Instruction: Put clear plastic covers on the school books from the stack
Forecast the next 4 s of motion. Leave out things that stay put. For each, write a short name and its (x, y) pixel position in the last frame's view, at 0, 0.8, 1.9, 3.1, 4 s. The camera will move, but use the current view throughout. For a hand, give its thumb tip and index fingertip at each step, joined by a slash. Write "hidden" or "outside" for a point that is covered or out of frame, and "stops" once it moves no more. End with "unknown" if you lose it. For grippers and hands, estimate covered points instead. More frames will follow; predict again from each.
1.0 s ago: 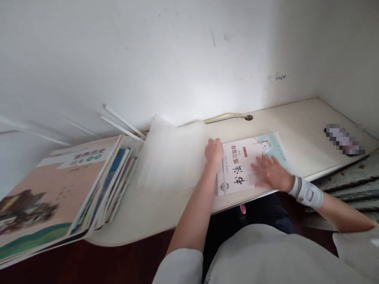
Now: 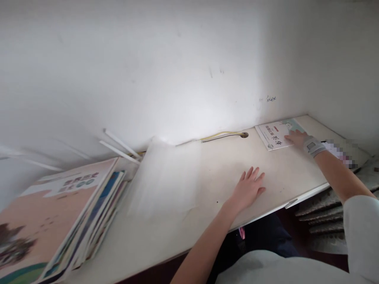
clear plastic book cover: (168, 177) (170, 178) (187, 170) (227, 182) (221, 186)
pink world history book: (47, 217) (47, 217) (47, 217) (47, 217) (24, 238)
left hand: (263, 189)/(263, 176) (197, 202)/(191, 194) (216, 202)/(222, 199) (176, 227)/(176, 219) (79, 235)/(43, 240)
right hand: (285, 141)/(285, 137) (262, 157)/(259, 150) (213, 220)/(210, 199) (270, 201)/(267, 186) (281, 184)/(283, 171)

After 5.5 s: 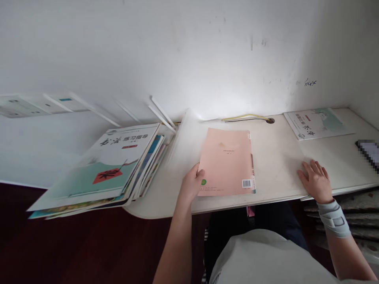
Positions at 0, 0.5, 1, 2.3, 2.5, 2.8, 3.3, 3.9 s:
pink world history book: (227, 161) (231, 162) (231, 162) (248, 161) (249, 161) (247, 160) (249, 160) (250, 161)
left hand: (205, 171)/(207, 164) (204, 178)/(201, 177) (205, 179)/(205, 178) (286, 180)/(289, 172) (287, 180)/(289, 172) (280, 179)/(282, 171) (285, 179)/(286, 170) (287, 183)/(290, 176)
right hand: (300, 171)/(304, 163) (300, 172)/(304, 163) (300, 171)/(304, 164) (299, 170)/(302, 162) (300, 170)/(303, 162) (291, 176)/(295, 165) (295, 175)/(292, 166) (301, 175)/(297, 163)

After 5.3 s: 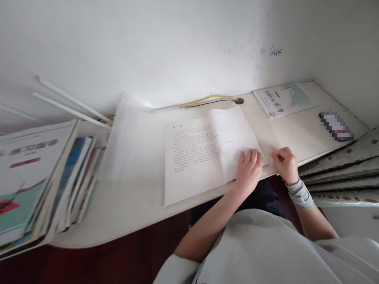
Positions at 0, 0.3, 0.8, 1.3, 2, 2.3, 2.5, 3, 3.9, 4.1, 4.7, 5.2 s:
clear plastic book cover: (216, 154) (218, 154) (217, 154) (218, 153) (217, 151) stops
left hand: (258, 162)/(259, 153) (262, 160)/(263, 151) (264, 167)/(265, 159) (243, 124)/(244, 123) (244, 108)/(240, 112) (242, 109)/(239, 113) (240, 114)/(236, 115) (242, 114)/(239, 117) (243, 179)/(248, 171) (241, 172)/(248, 168) (250, 173)/(258, 167) (247, 173)/(252, 163)
right hand: (274, 154)/(274, 159) (274, 154)/(274, 158) (269, 156)/(268, 148) (267, 157)/(265, 149) (266, 157)/(264, 149) (266, 157)/(264, 148) (266, 157)/(264, 149) (265, 157)/(264, 149) (259, 167)/(264, 151) (260, 166)/(264, 150) (262, 165)/(265, 150) (262, 164)/(265, 149)

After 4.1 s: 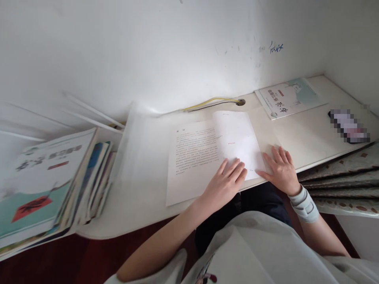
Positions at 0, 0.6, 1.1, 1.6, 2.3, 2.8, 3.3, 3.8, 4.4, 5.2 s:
pink world history book: (217, 154) (219, 155) (217, 156) (219, 156) (220, 155) (221, 156) (221, 156) (223, 156) (225, 155) (228, 155)
left hand: (237, 178)/(245, 173) (247, 178)/(256, 172) (245, 179)/(251, 168) (248, 177)/(257, 169) (245, 177)/(255, 166) (249, 177)/(258, 166) (250, 178)/(258, 165) (250, 176)/(259, 166) (250, 176)/(256, 163) (253, 175)/(261, 165)
right hand: (259, 171)/(264, 154) (261, 170)/(265, 153) (262, 168)/(265, 153) (263, 168)/(266, 153) (269, 164)/(271, 150) stops

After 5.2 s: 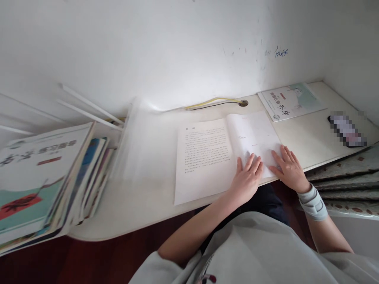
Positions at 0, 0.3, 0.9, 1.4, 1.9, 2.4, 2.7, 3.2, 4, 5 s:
clear plastic book cover: (223, 155) (224, 156) (227, 156) (220, 157) (216, 157) (186, 160) (174, 161) (195, 161) stops
pink world history book: (232, 155) (233, 155) (234, 156) (232, 156) (227, 156) (254, 148) (249, 146) (252, 146) (254, 148) (254, 150)
left hand: (256, 175)/(263, 165) (258, 176)/(265, 165) (259, 184)/(257, 161) (170, 166)/(164, 157) (161, 157)/(157, 163) (163, 145)/(163, 148) (129, 181)/(116, 171) (235, 171)/(225, 156) (243, 186)/(230, 159) (241, 178)/(238, 162)
right hand: (270, 166)/(273, 152) (271, 167)/(272, 152) (289, 156)/(292, 141) (266, 166)/(263, 150) (239, 188)/(237, 172) (281, 134)/(260, 139) (272, 151)/(267, 144) (281, 149)/(278, 141) (284, 151)/(285, 146) (258, 179)/(251, 160)

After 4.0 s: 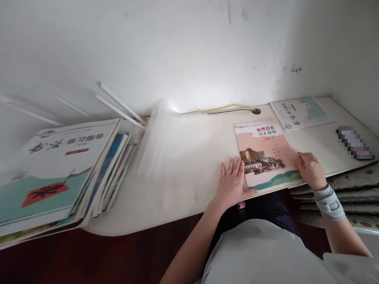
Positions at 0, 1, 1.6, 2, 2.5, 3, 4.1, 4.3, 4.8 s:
clear plastic book cover: (213, 159) (213, 159) (213, 159) (213, 159) (213, 159) (215, 165) (213, 166) (213, 166) (219, 165)
pink world history book: (266, 154) (270, 155) (266, 155) (262, 155) (262, 154) (260, 154) (259, 155) (257, 155) (259, 158)
left hand: (256, 190)/(244, 162) (258, 181)/(253, 166) (241, 171)/(242, 178) (228, 172)/(224, 159) (212, 181)/(209, 169) (207, 181)/(208, 170) (202, 184)/(201, 171) (204, 183)/(203, 169) (217, 184)/(218, 174)
right hand: (296, 158)/(297, 154) (274, 183)/(270, 164) (246, 194)/(244, 200) (235, 171)/(234, 158) (236, 165)/(234, 151) (227, 185)/(222, 167) (222, 183)/(221, 166) (220, 194)/(218, 175) (229, 148)/(229, 135)

